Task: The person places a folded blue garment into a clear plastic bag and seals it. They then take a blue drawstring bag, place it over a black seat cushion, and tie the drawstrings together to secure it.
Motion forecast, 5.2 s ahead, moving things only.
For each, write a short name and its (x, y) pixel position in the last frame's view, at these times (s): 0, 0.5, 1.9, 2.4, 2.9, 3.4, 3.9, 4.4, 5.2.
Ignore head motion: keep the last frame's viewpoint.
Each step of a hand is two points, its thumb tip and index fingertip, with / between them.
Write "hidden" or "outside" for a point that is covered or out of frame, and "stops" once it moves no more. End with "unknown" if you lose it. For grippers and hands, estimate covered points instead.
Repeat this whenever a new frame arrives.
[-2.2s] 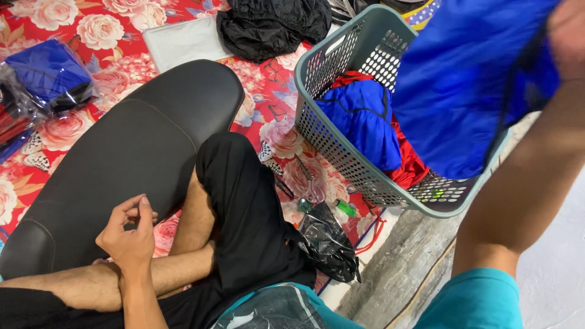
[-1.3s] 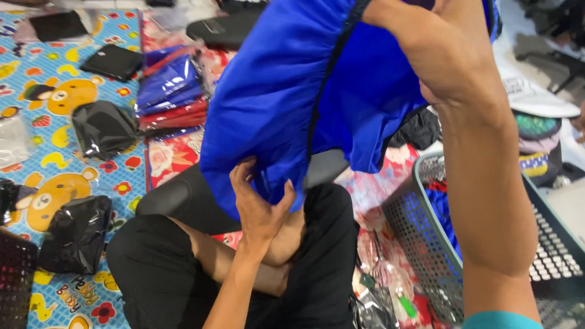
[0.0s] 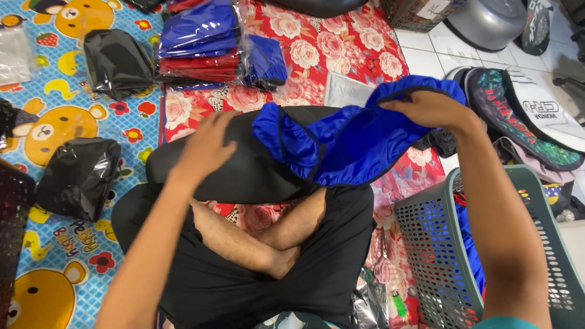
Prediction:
blue fabric seat cover: (352, 142) (398, 131) (272, 91) (273, 135) (280, 130) (277, 135) (283, 143) (281, 144) (278, 146)
left hand: (232, 144)/(236, 112) (246, 112)/(241, 99) (89, 94)/(102, 101) (167, 181)/(160, 182) (261, 163)/(267, 147) (262, 157)/(266, 150) (280, 169)/(280, 168) (280, 167)/(279, 169) (282, 165)/(284, 165)
right hand: (383, 104)/(382, 113) (456, 113)/(459, 94) (411, 66)/(422, 50) (360, 160)/(364, 155) (308, 157)/(307, 152) (285, 171)/(284, 166) (282, 177)/(282, 177) (288, 175)/(284, 178) (285, 180)/(287, 181)

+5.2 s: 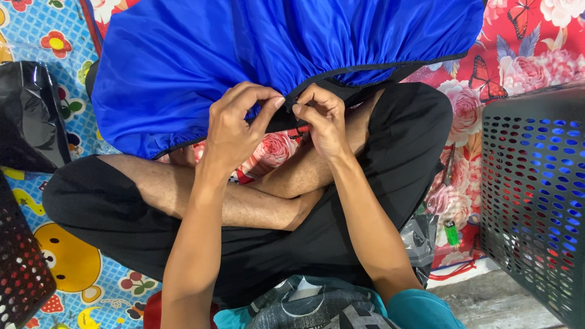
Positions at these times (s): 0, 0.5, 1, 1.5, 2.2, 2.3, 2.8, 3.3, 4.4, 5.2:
blue fabric seat cover: (270, 50) (280, 56) (291, 48) (275, 48) (276, 52) (269, 54) (290, 51) (271, 46) (251, 58) (258, 60)
pink-handled scissors: (444, 187) (444, 187) (444, 187) (444, 188) (424, 179) (460, 168) (452, 196) (447, 192) stops
black thread snips: hidden hidden hidden hidden hidden hidden hidden hidden (465, 185) (295, 119)
left hand: (279, 96)/(282, 97) (280, 90)/(284, 92) (266, 86)/(266, 89) (269, 88)/(272, 90) (273, 91)/(277, 93) (273, 90)/(276, 91) (267, 86)/(267, 88) (269, 87)/(272, 88) (269, 87)/(272, 89) (276, 90)/(279, 90)
right hand: (293, 109)/(298, 110) (307, 115)/(314, 102) (451, 214)/(450, 209) (435, 197)/(445, 201) (414, 214)/(416, 200) (436, 201)/(440, 193) (438, 210)/(446, 207) (410, 167)/(411, 160) (452, 175)/(472, 172) (297, 116)/(286, 111)

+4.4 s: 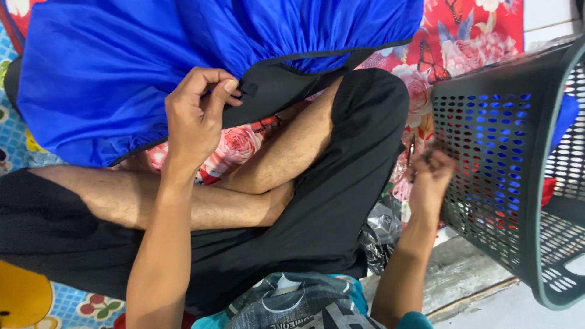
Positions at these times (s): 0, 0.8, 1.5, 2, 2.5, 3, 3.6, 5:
blue fabric seat cover: (206, 46) (214, 48) (227, 54) (214, 52) (227, 50) (228, 51) (226, 55) (230, 59)
black thread snips: (426, 162) (260, 110) (265, 109) (264, 114) (265, 110) (285, 109) (293, 89) (288, 114)
left hand: (229, 76)/(232, 78) (236, 79)/(240, 79) (240, 80)/(242, 83) (239, 80)/(244, 84) (244, 80)/(249, 87) (241, 78)/(249, 84) (239, 142)/(236, 152) (248, 92)/(252, 91)
right hand: (414, 154)/(431, 149) (261, 106)/(250, 102) (264, 106)/(255, 103) (263, 104)/(251, 100) (265, 103)/(252, 102) (277, 100)/(273, 97) (270, 82)/(269, 85) (258, 100)/(260, 93)

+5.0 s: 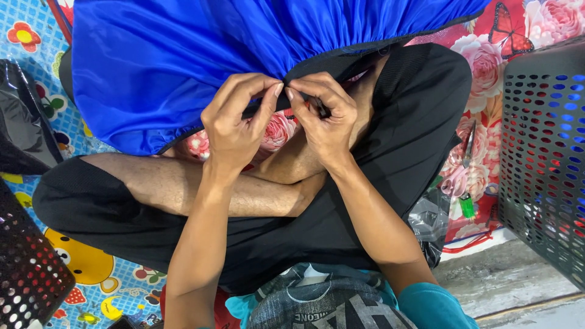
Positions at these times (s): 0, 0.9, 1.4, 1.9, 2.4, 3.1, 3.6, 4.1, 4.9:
blue fabric seat cover: (256, 46) (249, 43) (251, 45) (251, 46) (252, 46) (254, 48) (253, 49) (253, 50) (241, 50)
black thread snips: (319, 106) (295, 115) (293, 105) (293, 104) (313, 103) (319, 106) (315, 108) (316, 107) (296, 101)
left hand: (275, 83)/(279, 82) (268, 76)/(275, 77) (271, 78)/(280, 79) (271, 77)/(279, 80) (274, 82)/(277, 79) (289, 89)/(283, 80) (282, 86)/(281, 83) stops
right hand: (287, 90)/(289, 83) (291, 114)/(284, 96) (296, 104)/(281, 92) (296, 103)/(283, 92) (287, 94)/(294, 75) (296, 89)/(301, 94) (289, 91)/(296, 96) (293, 92)/(300, 94) (303, 104)/(294, 102)

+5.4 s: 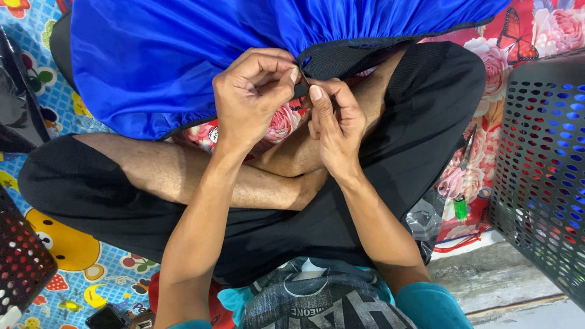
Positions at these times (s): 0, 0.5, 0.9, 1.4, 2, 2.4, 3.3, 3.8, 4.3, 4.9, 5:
black thread snips: (310, 89) (309, 88) (309, 89) (310, 88) (309, 88) (309, 88) (328, 88) (349, 68) (350, 69) (346, 75) (351, 76)
left hand: (295, 71)/(294, 71) (294, 74)/(294, 71) (293, 75)/(293, 72) (295, 76)/(295, 74) (295, 78)/(294, 76) (295, 77)/(296, 75) (300, 76)/(297, 74) (279, 131)/(276, 141) (255, 135)/(263, 128) (299, 82)/(294, 75) (296, 80)/(294, 78)
right hand: (318, 93)/(309, 86) (316, 92)/(309, 88) (317, 92)/(308, 88) (317, 91)/(311, 91) (317, 93)/(312, 91) (317, 92)/(311, 90) (322, 88)/(329, 80) (328, 65)/(329, 62) (326, 68)/(327, 64) (321, 80)/(324, 73) (322, 80)/(328, 77)

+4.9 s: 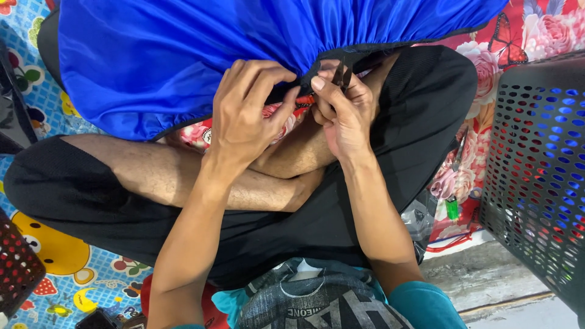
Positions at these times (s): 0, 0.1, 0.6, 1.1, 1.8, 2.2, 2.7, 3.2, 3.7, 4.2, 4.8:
blue fabric seat cover: (251, 41) (253, 41) (253, 40) (258, 39) (273, 21) (267, 91) (354, 184) (420, 239) (358, 171) (358, 142) (365, 132)
black thread snips: (342, 78) (347, 78) (351, 86) (352, 98) (349, 126) (389, 165) outside (484, 249) (432, 243) (412, 210) (398, 187)
left hand: (296, 84)/(290, 77) (292, 82)/(290, 80) (282, 73)/(279, 81) (279, 76)/(287, 73) (283, 90)/(284, 97) (270, 150)/(270, 175) unknown
right hand: (317, 82)/(320, 75) (318, 82)/(324, 79) (306, 92)/(319, 76) (302, 99)/(323, 84) (313, 98)/(333, 64) (293, 164)/(299, 114) (448, 17)/outside (378, 243)/(391, 248) (353, 245)/(357, 239) (363, 233)/(363, 221) (348, 209)/(355, 198)

